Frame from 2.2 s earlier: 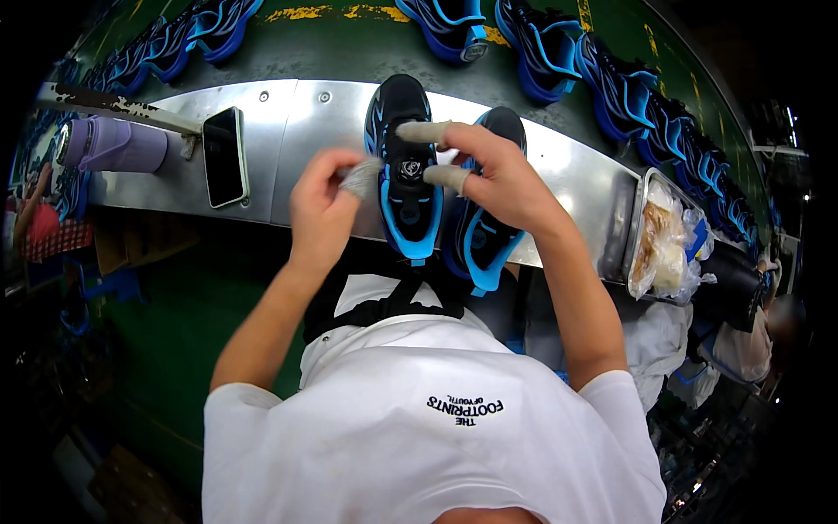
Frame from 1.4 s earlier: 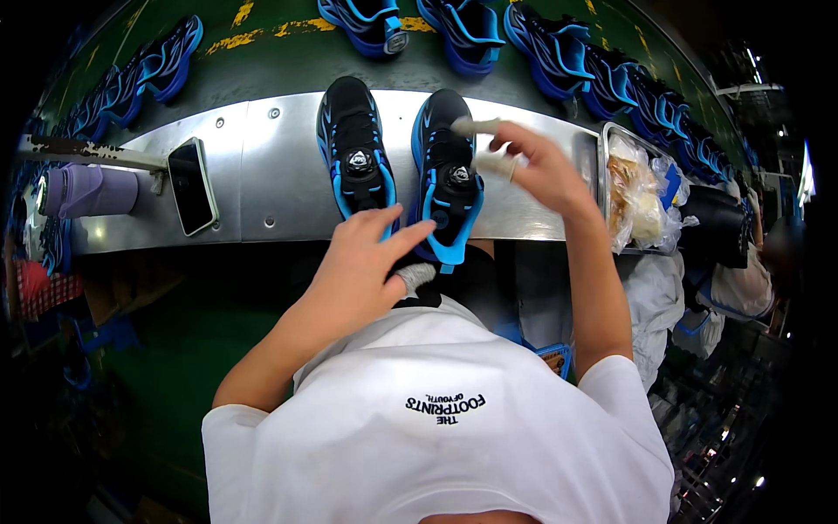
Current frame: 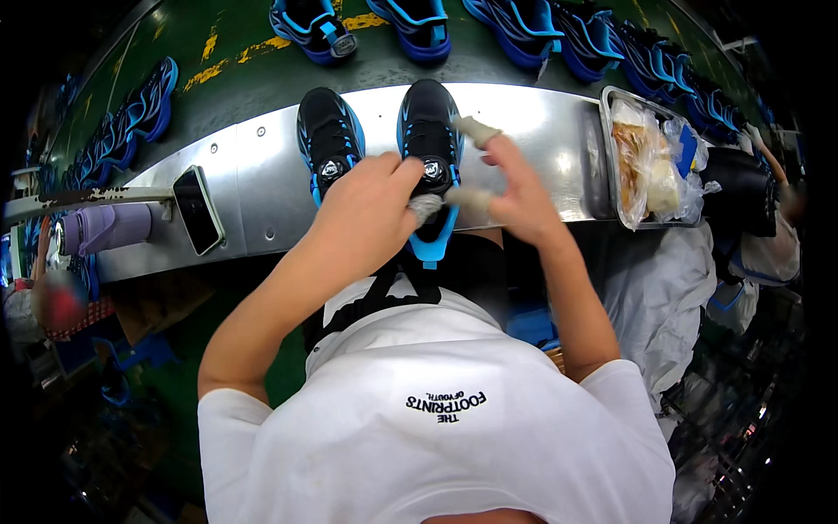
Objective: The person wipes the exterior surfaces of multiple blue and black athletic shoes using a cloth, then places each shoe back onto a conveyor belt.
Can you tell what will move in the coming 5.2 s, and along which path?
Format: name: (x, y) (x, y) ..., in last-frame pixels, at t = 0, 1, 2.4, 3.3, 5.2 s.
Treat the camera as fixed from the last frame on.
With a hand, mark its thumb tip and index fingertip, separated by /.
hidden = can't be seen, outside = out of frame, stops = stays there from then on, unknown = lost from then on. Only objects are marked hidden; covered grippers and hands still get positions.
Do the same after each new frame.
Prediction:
black and blue athletic shoe: (330, 144) (330, 144) (345, 159) (179, 116) (160, 99)
black and blue athletic shoe: (431, 164) (435, 163) (428, 166) (224, 95) (201, 69)
black and blue athletic shoe: (312, 28) (312, 28) (312, 28) (312, 28) (338, 170)
black and blue athletic shoe: (412, 24) (412, 24) (412, 24) (412, 24) (406, 149)
left hand: (402, 203)/(417, 175) (404, 199)/(423, 170) (409, 251)/(415, 229) (220, 128)/(216, 109) (370, 182)/(386, 165)
right hand: (459, 180)/(466, 119) (445, 207)/(441, 140) (438, 211)/(423, 154) (455, 132)/(444, 98) (472, 158)/(440, 127)

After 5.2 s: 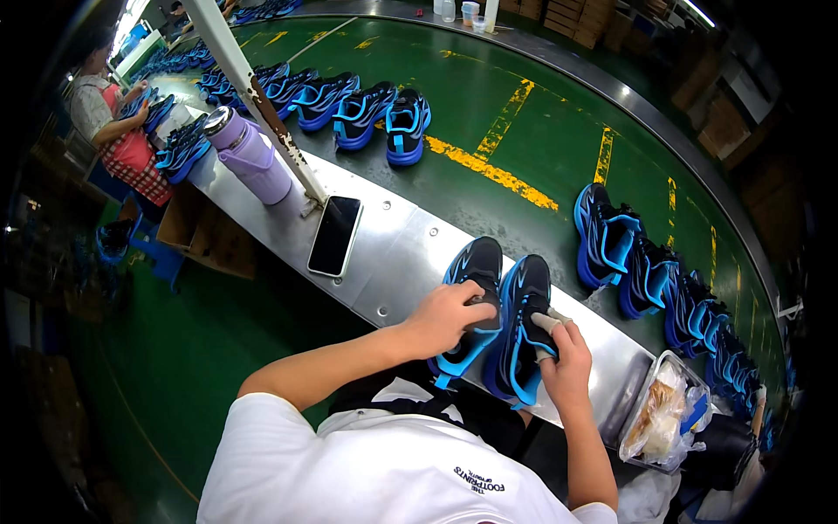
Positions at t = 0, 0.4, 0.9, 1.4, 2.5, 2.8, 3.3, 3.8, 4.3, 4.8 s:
black and blue athletic shoe: (467, 308) (480, 314) (485, 321) (491, 324) (499, 329) stops
black and blue athletic shoe: (520, 327) (527, 333) (534, 339) (537, 341) (540, 345) stops
left hand: (466, 325)/(487, 322) (483, 339)/(506, 327) (489, 342)/(513, 320) (510, 339)/(513, 331) (495, 340)/(516, 320) (494, 344)/(514, 318) (489, 337)/(514, 319) (470, 345)/(511, 330) (493, 339)/(506, 315) (489, 340)/(508, 322)
right hand: (543, 353)/(540, 321) (545, 350)/(532, 321) (543, 355)/(539, 323) (545, 358)/(542, 339) (544, 359)/(547, 324) (541, 358)/(546, 326) (542, 365)/(546, 335) (548, 376)/(556, 327) (542, 369)/(547, 330) (545, 366)/(552, 331)

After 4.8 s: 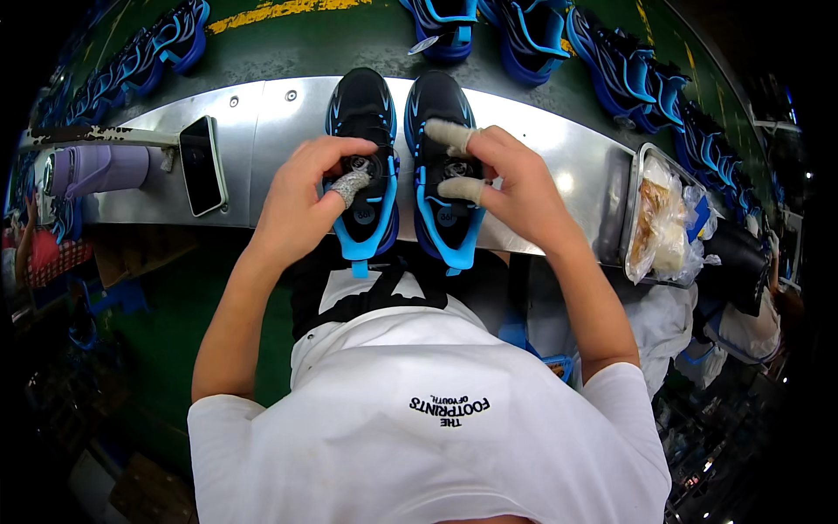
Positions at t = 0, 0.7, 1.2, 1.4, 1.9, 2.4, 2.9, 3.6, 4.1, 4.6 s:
left hand: (355, 187)/(369, 153) (441, 228)/(460, 207) (447, 221)/(466, 210) (402, 218)/(410, 195) (366, 181)/(374, 137) (367, 191)/(371, 143) (366, 190)/(374, 160) (376, 193)/(369, 164) (368, 208)/(386, 181) (435, 263)/(441, 227)
right hand: (451, 190)/(439, 140) (452, 191)/(438, 148) (449, 193)/(441, 142) (482, 165)/(487, 118) (492, 165)/(486, 131) (480, 155)/(468, 126) (459, 150)/(446, 124) (387, 127)/(377, 95) (382, 127)/(371, 101) (450, 94)/(437, 86)

